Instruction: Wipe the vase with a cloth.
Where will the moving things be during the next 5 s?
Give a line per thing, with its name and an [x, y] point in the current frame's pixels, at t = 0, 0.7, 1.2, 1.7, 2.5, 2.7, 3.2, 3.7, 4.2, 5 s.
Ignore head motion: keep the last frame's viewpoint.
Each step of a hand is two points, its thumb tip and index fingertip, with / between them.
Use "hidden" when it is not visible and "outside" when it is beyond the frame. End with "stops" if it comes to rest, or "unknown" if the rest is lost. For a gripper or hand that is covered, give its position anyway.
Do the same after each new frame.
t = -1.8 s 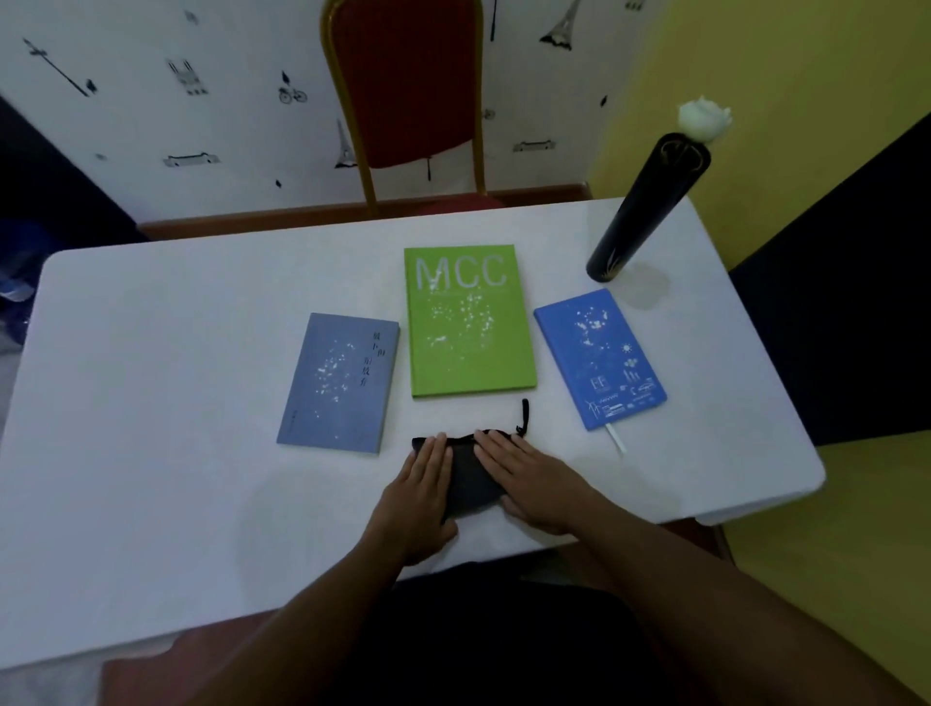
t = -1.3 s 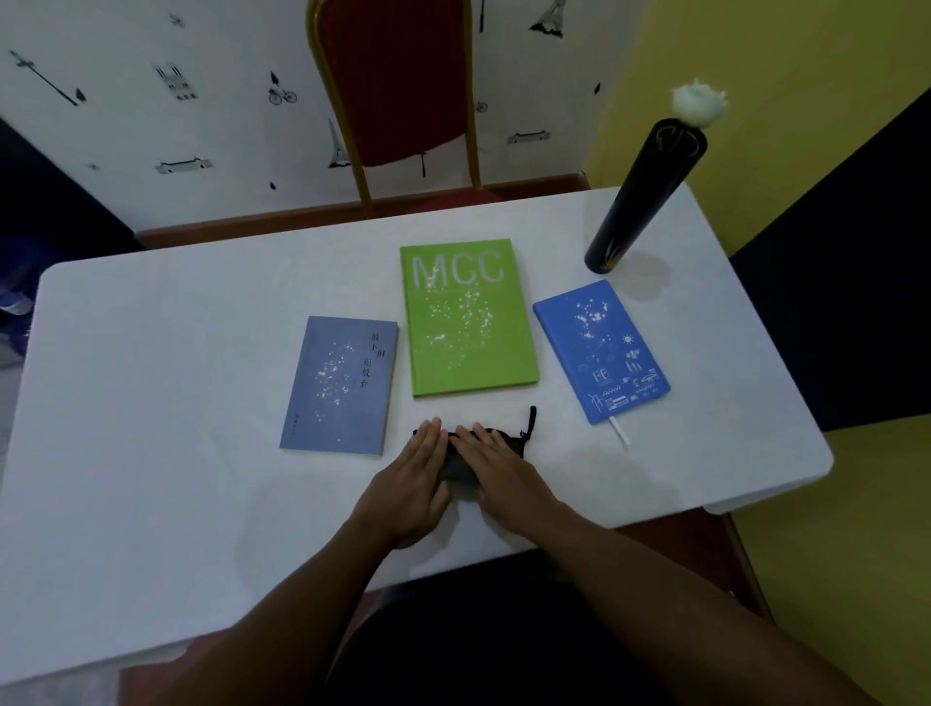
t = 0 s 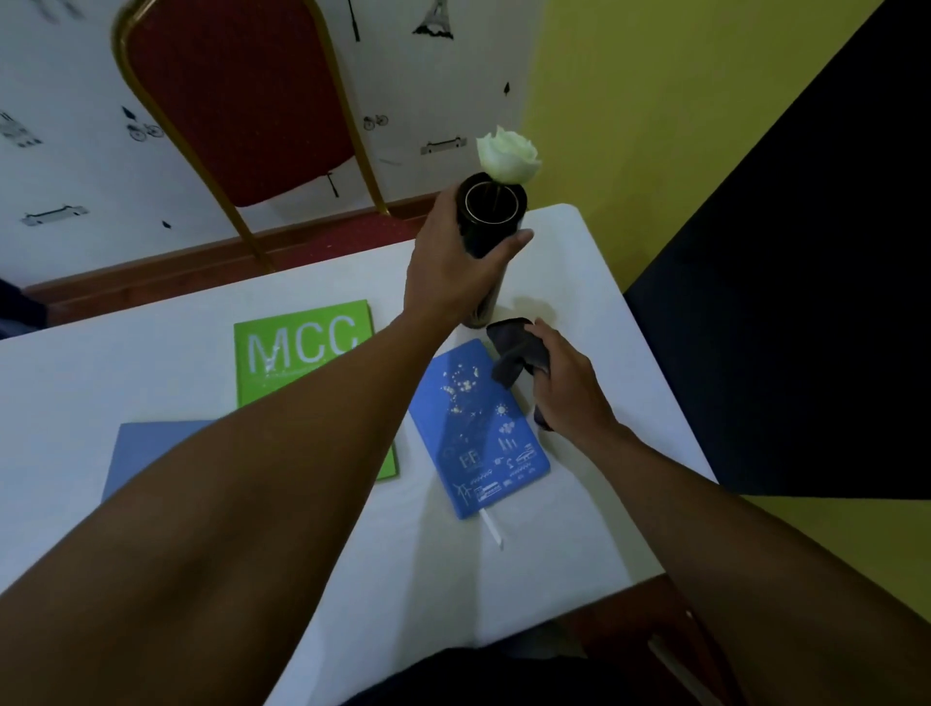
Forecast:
dark grey cloth: [522, 354] [474, 286] [492, 265] [508, 296] [507, 281] [488, 371] [511, 260] [493, 397] [516, 232] [536, 210]
tall black vase with white rose: [486, 255] [458, 298] [472, 321] [482, 327] [488, 336] [478, 314] [497, 299] [484, 284] [485, 307] [498, 291]
left hand: [526, 232]/[476, 186] [452, 201]/[446, 199] [480, 225]/[474, 216] [502, 223]/[503, 227] [509, 199]/[528, 235] [485, 176]/[516, 210] [500, 156]/[546, 200] [501, 170]/[505, 202] [484, 152]/[537, 194] [503, 151]/[552, 181]
right hand: [542, 363]/[532, 325] [490, 323]/[483, 267] [493, 291]/[512, 232] [524, 325]/[542, 260] [523, 322]/[515, 261] [504, 388]/[462, 363] [534, 299]/[523, 235] [512, 408]/[470, 386] [537, 275]/[524, 215] [562, 259]/[554, 184]

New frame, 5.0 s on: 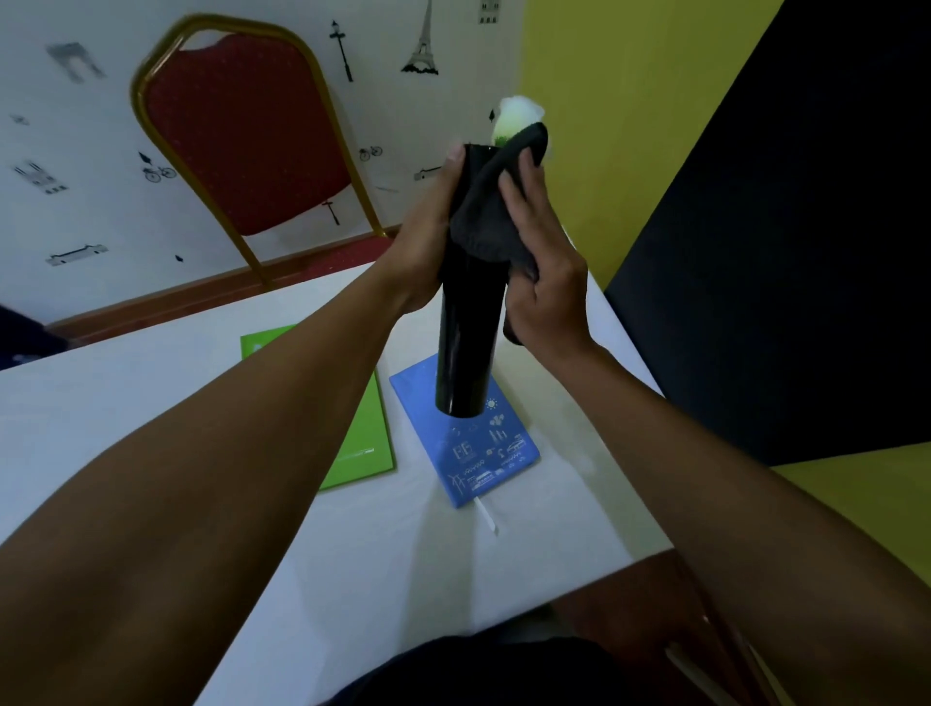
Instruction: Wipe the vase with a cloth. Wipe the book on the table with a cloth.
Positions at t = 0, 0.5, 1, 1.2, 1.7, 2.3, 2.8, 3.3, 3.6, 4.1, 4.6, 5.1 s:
dark grey cloth: [496, 207] [458, 391] [495, 186] [501, 202] [519, 299] [628, 408] [628, 423] [629, 421] [628, 419] [588, 412] [482, 363] [452, 374]
tall black vase with white rose: [476, 287] [450, 275] [485, 291] [496, 299] [510, 332] [589, 287] [658, 304] stops
left hand: [465, 158]/[514, 184] [440, 145]/[453, 172] [464, 160]/[508, 183] [466, 169]/[510, 188] [528, 236]/[525, 255] [617, 275]/[600, 233] [696, 299]/[668, 249] [674, 334]/[653, 276] [667, 338]/[645, 288] [531, 383]/[513, 346] [468, 490]/[405, 421] [467, 486]/[409, 420]
right hand: [525, 250]/[511, 184] [494, 411]/[451, 373] [529, 242]/[507, 174] [525, 253]/[502, 192] [541, 337]/[522, 288] [652, 434]/[635, 390] [627, 458]/[618, 406] [624, 453]/[618, 404] [618, 452]/[612, 402] [606, 431]/[593, 387] [489, 366]/[482, 334] [428, 388]/[425, 362]

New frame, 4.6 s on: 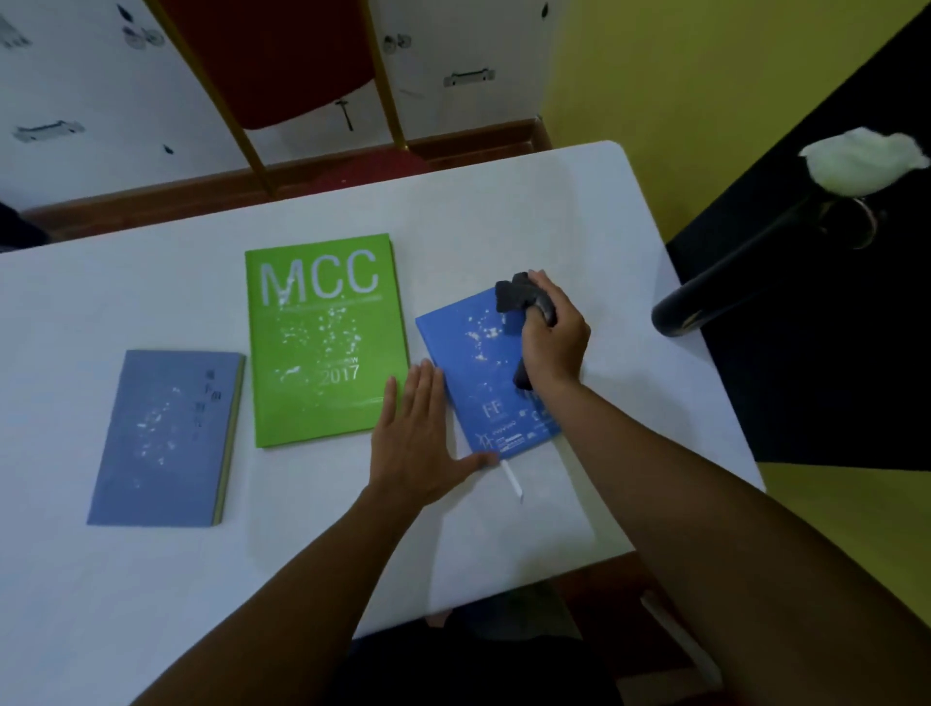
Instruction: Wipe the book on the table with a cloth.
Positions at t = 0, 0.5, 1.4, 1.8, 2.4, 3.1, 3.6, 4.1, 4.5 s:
dark grey cloth: [527, 313] [488, 322] [513, 405] [479, 329] [500, 401] [514, 425] [497, 335] [478, 363] [356, 296]
left hand: [499, 453]/[431, 369] [497, 448]/[436, 368] [496, 446]/[435, 366] [497, 457]/[435, 366] [496, 454]/[438, 365] [496, 454]/[434, 365] [498, 458]/[432, 366] [394, 429]/[348, 374] [302, 430]/[255, 396]
right hand: [535, 317]/[530, 279] [461, 335]/[458, 304] [500, 433]/[476, 406] [464, 341]/[451, 306] [479, 419]/[468, 381] [501, 451]/[478, 415] [479, 352]/[474, 313] [473, 348]/[480, 323] [344, 265]/[353, 252]

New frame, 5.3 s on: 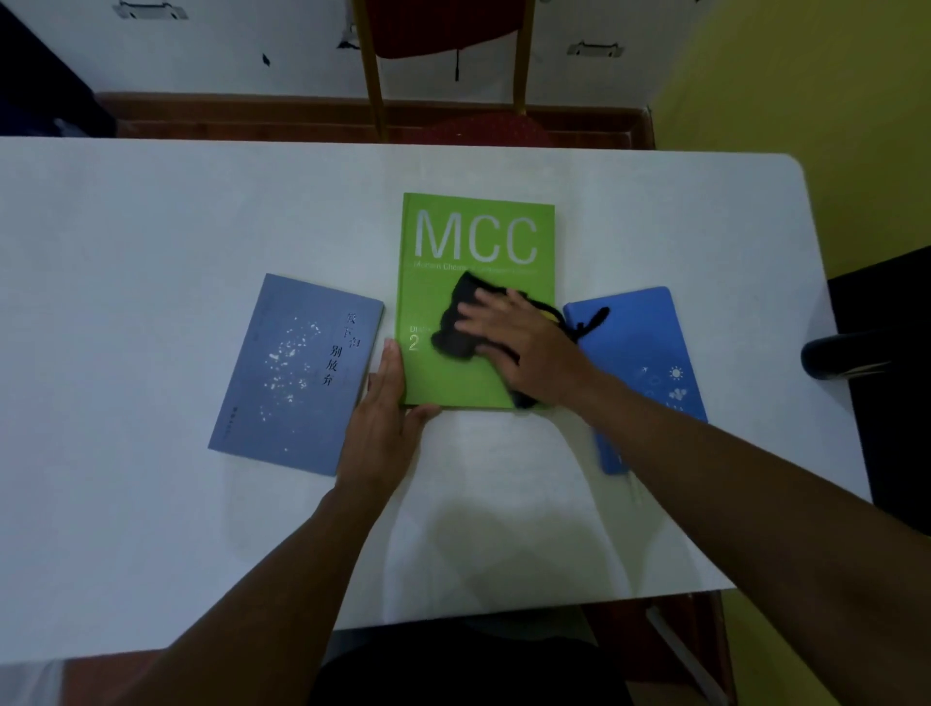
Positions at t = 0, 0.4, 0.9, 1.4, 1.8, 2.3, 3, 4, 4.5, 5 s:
dark grey cloth: [487, 326] [462, 348] [492, 284] [489, 253] [445, 318] [477, 239] [470, 393] [287, 384] [304, 342] [338, 351]
left hand: [437, 407]/[389, 342] [438, 408]/[390, 343] [433, 396]/[391, 339] [434, 385]/[391, 336] [432, 393]/[399, 340] [438, 391]/[392, 336] [433, 429]/[396, 343] [302, 462]/[220, 409] [305, 466]/[218, 410] [312, 474]/[216, 410]
right hand: [480, 342]/[462, 319] [441, 359]/[425, 332] [478, 295]/[470, 261] [479, 254]/[474, 225] [427, 340]/[407, 312] [473, 249]/[456, 223] [461, 406]/[438, 396] [259, 418]/[237, 391] [297, 361]/[272, 342] [332, 372]/[306, 349]

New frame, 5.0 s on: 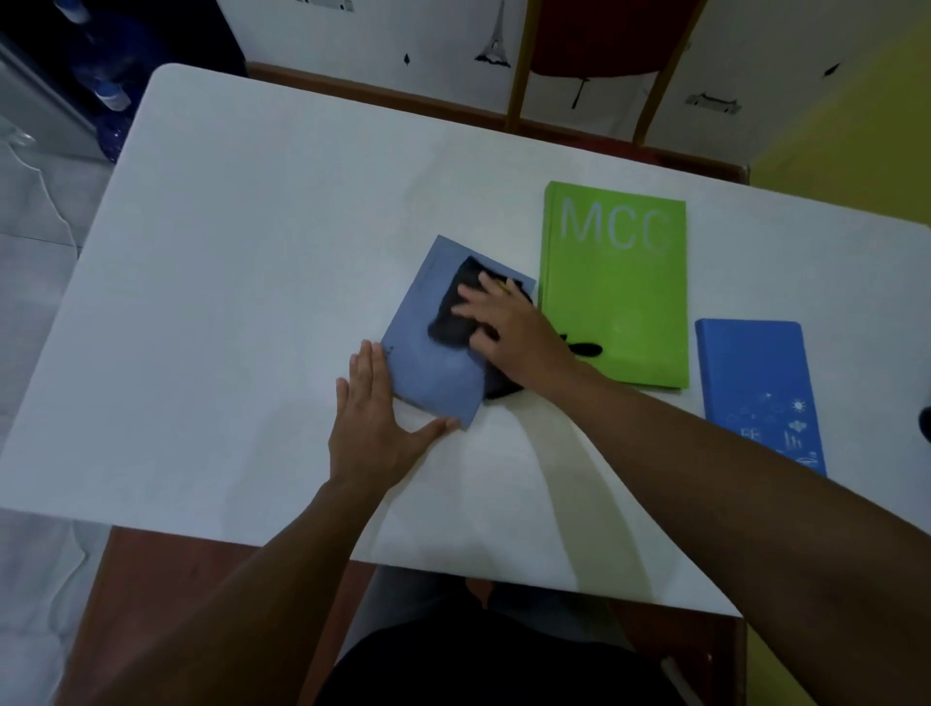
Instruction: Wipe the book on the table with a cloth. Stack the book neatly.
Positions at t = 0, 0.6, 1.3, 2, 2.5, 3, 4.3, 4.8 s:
dark grey cloth: [483, 317] [462, 383] [589, 434] [592, 462] [623, 473] [606, 465] stops
bright blue notebook with ribbon: [759, 400] [759, 400] [759, 400] [759, 400] [759, 400] [756, 399] [619, 294] [618, 290]
left hand: [456, 419]/[375, 344] [459, 421]/[378, 345] [564, 439]/[577, 393] [558, 499]/[557, 437] [641, 457]/[647, 425] [747, 460]/[728, 400] [585, 332]/[574, 298] [572, 329]/[552, 291]
right hand: [479, 334]/[457, 309] [458, 411]/[430, 390] [598, 450]/[585, 415] [603, 497]/[599, 439] [707, 455]/[700, 417] [773, 436]/[788, 404] [619, 324]/[666, 287] [615, 324]/[677, 278]

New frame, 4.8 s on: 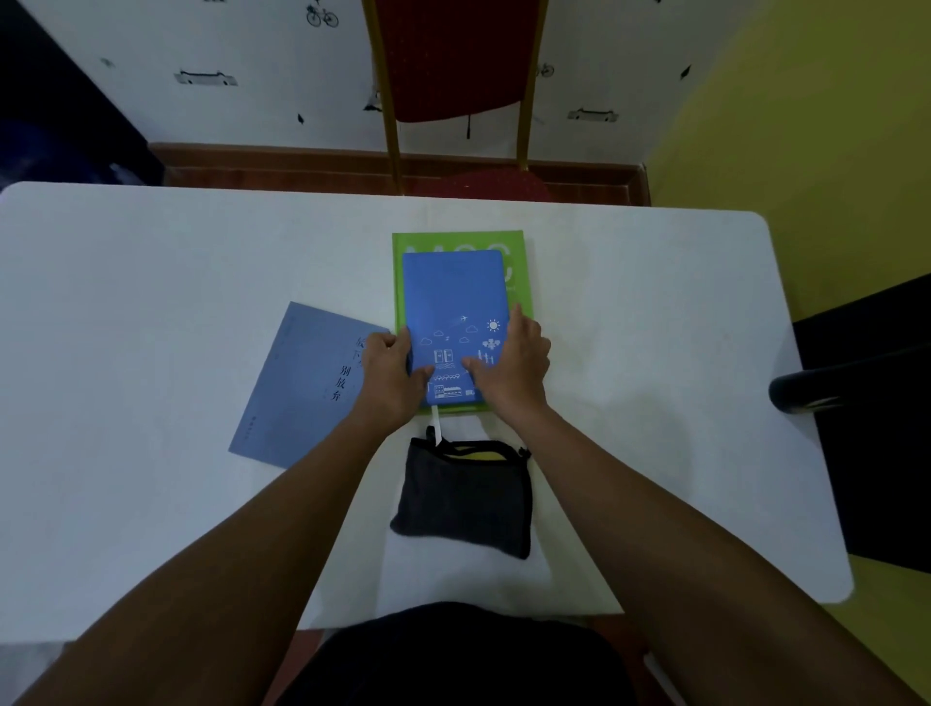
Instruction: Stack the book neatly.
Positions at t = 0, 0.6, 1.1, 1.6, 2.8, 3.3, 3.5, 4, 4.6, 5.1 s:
bright blue notebook with ribbon: [458, 326] [454, 330] [454, 330] hidden hidden hidden hidden [488, 270] [487, 294] [489, 293]
large green MCC book: [464, 317] [464, 317] [464, 317] [464, 317] [463, 319] [473, 326] [476, 336] [499, 290] [494, 298] [492, 295]
grey-blue paperback book: [311, 387] [314, 388] [319, 384] [449, 321] [462, 324] [479, 333] [482, 345] stops
left hand: [427, 368]/[406, 335] [329, 414]/[276, 390] [260, 372]/[268, 384] [404, 321]/[391, 298] [434, 330]/[383, 340] [469, 342]/[441, 344] [466, 358]/[426, 333] [449, 360]/[424, 299] [443, 359]/[419, 304] [442, 358]/[426, 315]
right hand: [465, 356]/[516, 304] [358, 459]/[364, 393] [368, 422]/[387, 371] [475, 345]/[515, 303] [493, 350]/[536, 320] [510, 364]/[543, 329] [497, 351]/[534, 334] [495, 358]/[562, 299] [492, 367]/[556, 306] [505, 367]/[549, 316]

